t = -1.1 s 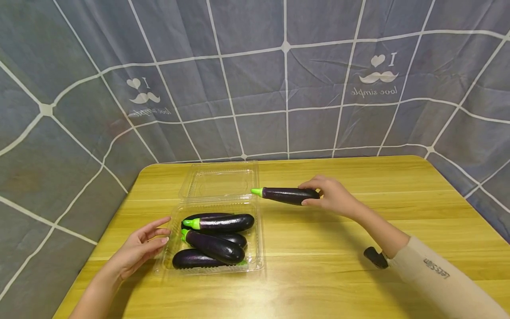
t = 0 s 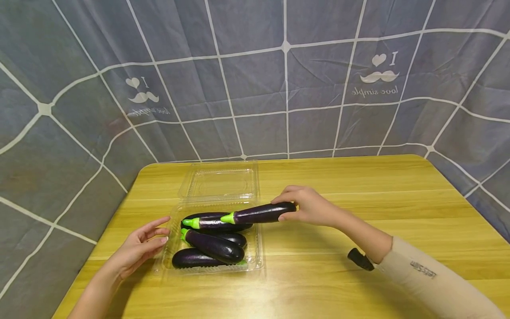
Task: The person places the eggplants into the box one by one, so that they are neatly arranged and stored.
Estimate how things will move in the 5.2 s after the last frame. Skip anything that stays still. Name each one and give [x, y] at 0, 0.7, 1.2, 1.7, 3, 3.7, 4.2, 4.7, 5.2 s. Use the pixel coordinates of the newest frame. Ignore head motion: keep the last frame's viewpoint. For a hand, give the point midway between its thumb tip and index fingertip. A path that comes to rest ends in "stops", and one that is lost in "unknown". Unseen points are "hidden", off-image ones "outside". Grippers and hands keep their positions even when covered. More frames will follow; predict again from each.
purple eggplant with green stem: [260, 214] [243, 222] [233, 225] [224, 228] [211, 233] stops
right hand: [272, 213] [256, 221] [245, 223] [236, 227] [224, 231] [223, 231] [224, 230] [229, 223] [239, 207]

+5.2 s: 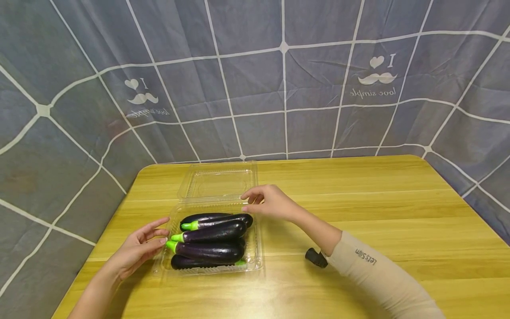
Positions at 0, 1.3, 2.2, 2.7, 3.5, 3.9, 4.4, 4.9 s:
right hand: [239, 206] [254, 195] [253, 198] [253, 197] [252, 200] [254, 202] [255, 206] [255, 208]

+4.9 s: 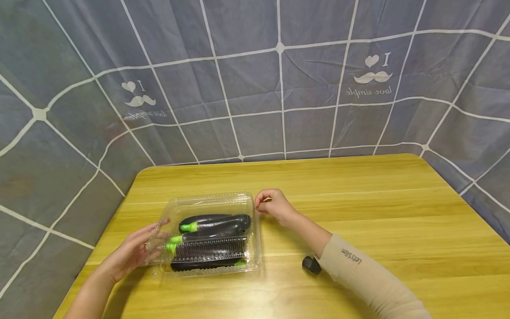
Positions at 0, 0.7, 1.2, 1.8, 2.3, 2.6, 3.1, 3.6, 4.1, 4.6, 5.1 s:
left hand: [158, 226] [158, 228] [158, 230] [159, 231] [158, 232] [157, 236] [157, 243] stops
right hand: [253, 208] [251, 204] [251, 201] [255, 219] [254, 234] stops

